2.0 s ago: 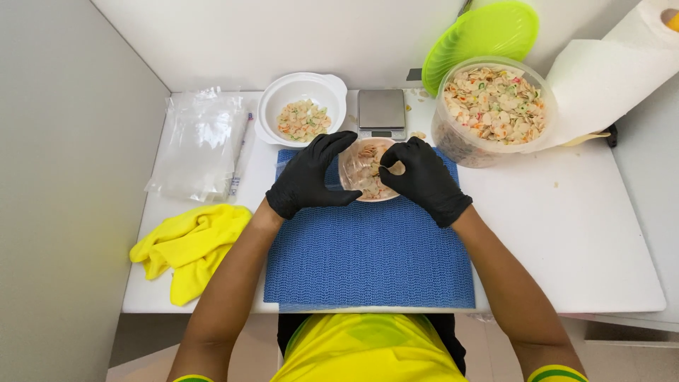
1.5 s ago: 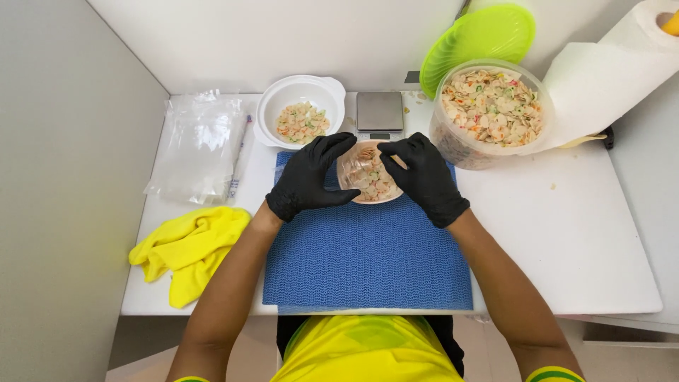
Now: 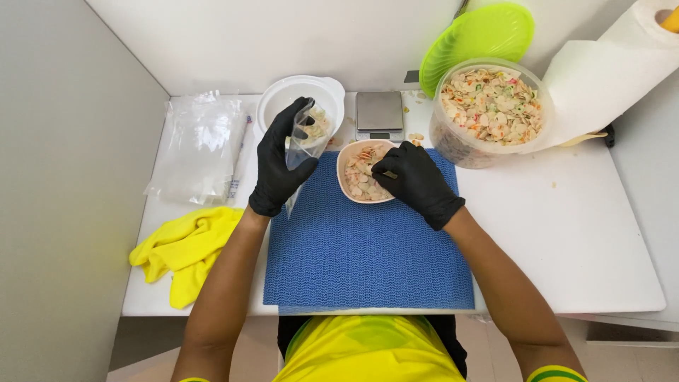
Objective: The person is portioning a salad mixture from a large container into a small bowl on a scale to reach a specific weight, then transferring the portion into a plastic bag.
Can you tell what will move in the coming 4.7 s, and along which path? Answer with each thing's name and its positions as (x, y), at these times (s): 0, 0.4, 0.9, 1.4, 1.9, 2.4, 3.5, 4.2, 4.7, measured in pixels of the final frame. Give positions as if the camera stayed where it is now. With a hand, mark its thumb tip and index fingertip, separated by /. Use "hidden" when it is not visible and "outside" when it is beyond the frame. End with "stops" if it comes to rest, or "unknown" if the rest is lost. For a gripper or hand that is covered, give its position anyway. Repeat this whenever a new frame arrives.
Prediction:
clear plastic bag: (304, 149) (335, 165) (335, 165) (337, 162) (319, 160) (328, 161) (335, 165) stops
left hand: (318, 157)/(301, 99) (362, 185)/(354, 131) (363, 187)/(354, 132) (366, 181)/(357, 125) (355, 178)/(334, 120) (357, 177)/(338, 127) (363, 186)/(350, 132) stops
right hand: (373, 178)/(376, 173) (383, 146)/(380, 135) (375, 158)/(379, 156) (377, 165)/(378, 158) (376, 161)/(380, 158) (375, 179)/(377, 166) (376, 177)/(374, 170) (376, 146)/(373, 141) (373, 149)/(377, 144)

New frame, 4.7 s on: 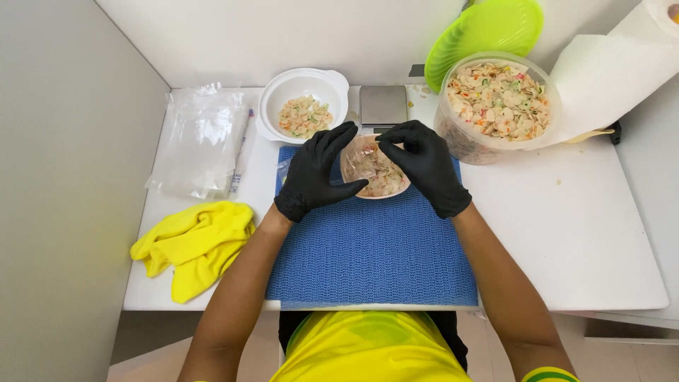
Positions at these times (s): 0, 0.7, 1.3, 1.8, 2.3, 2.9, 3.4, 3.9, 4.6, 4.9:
right hand: (378, 143)/(382, 138) (376, 147)/(375, 141) (380, 145)/(387, 141) (385, 141)/(380, 131) (382, 142)/(385, 139) (380, 156)/(382, 154) (383, 165)/(384, 155) (378, 145)/(376, 140) (376, 149)/(374, 144) (376, 172)/(381, 167)

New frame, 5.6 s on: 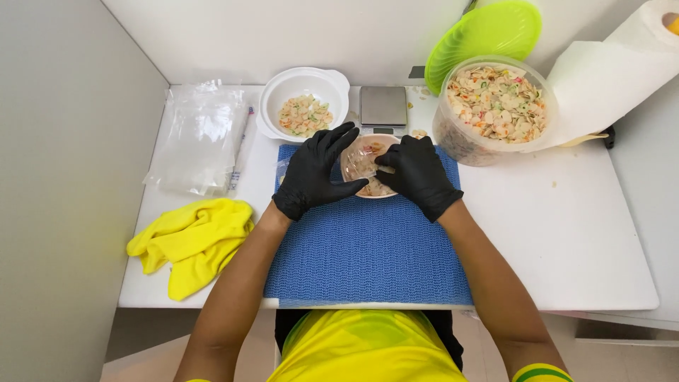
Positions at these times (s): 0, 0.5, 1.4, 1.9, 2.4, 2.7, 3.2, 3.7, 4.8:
left hand: (366, 183)/(359, 128) (368, 184)/(361, 129) (366, 180)/(357, 128) (368, 183)/(360, 129) (356, 166)/(340, 114) (360, 171)/(348, 120) (366, 180)/(356, 126) (368, 180)/(359, 129) (367, 178)/(356, 124)
right hand: (377, 175)/(379, 166) (374, 150)/(374, 136) (379, 174)/(381, 165) (378, 146)/(377, 142) (367, 174)/(367, 154) (379, 162)/(375, 156) (382, 144)/(377, 133) (383, 146)/(386, 144) (382, 159)/(384, 151)

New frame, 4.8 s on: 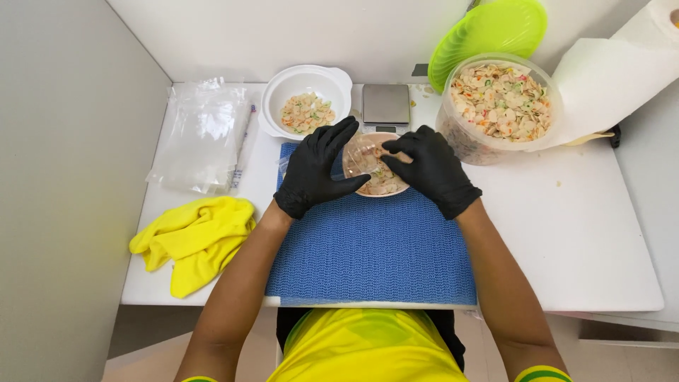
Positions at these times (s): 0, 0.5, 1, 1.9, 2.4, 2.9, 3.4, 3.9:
right hand: (384, 158)/(387, 149) (384, 147)/(385, 144) (380, 166)/(383, 162) (379, 170)/(381, 163) (380, 176)/(382, 165) (376, 152)/(371, 142) (380, 160)/(380, 155) (381, 137)/(378, 126)

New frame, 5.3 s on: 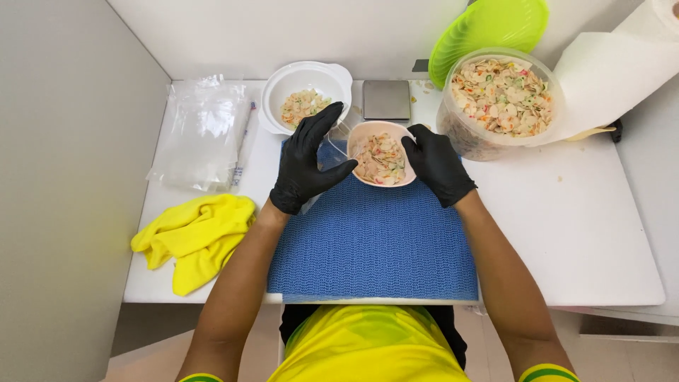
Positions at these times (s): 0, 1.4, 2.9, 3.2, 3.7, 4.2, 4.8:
clear plastic bag: (324, 154) (337, 148) (338, 150) (340, 152) (341, 152) (334, 148) (335, 148)
left hand: (355, 158)/(337, 108) (368, 167)/(348, 103) (367, 167)/(357, 119) (372, 172)/(364, 122) (371, 172)/(363, 122) (364, 165)/(352, 118) (365, 164)/(353, 116)
right hand: (403, 136)/(406, 136) (373, 174)/(373, 168) (379, 168)/(380, 161) (376, 165)/(386, 157) (387, 146)/(390, 142) (382, 163)/(388, 158) (391, 138)/(387, 128)

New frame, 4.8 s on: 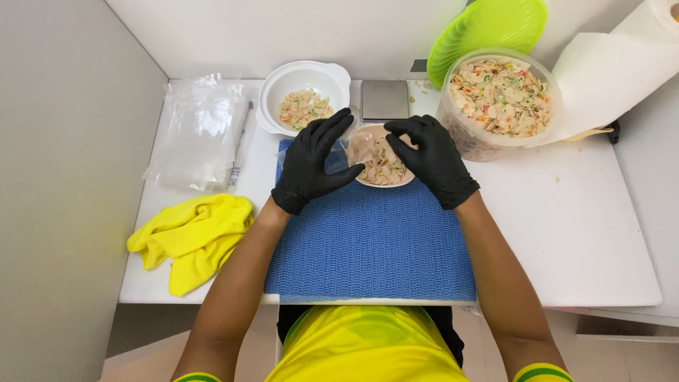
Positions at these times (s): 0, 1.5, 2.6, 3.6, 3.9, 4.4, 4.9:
left hand: (364, 165)/(352, 116) (367, 170)/(360, 121) (370, 171)/(363, 123) stops
right hand: (390, 138)/(386, 128) (388, 142)/(392, 138) (386, 152)/(388, 149) (394, 152)/(393, 145) (388, 128)/(387, 120) (389, 151)/(393, 148) (386, 132)/(387, 116)

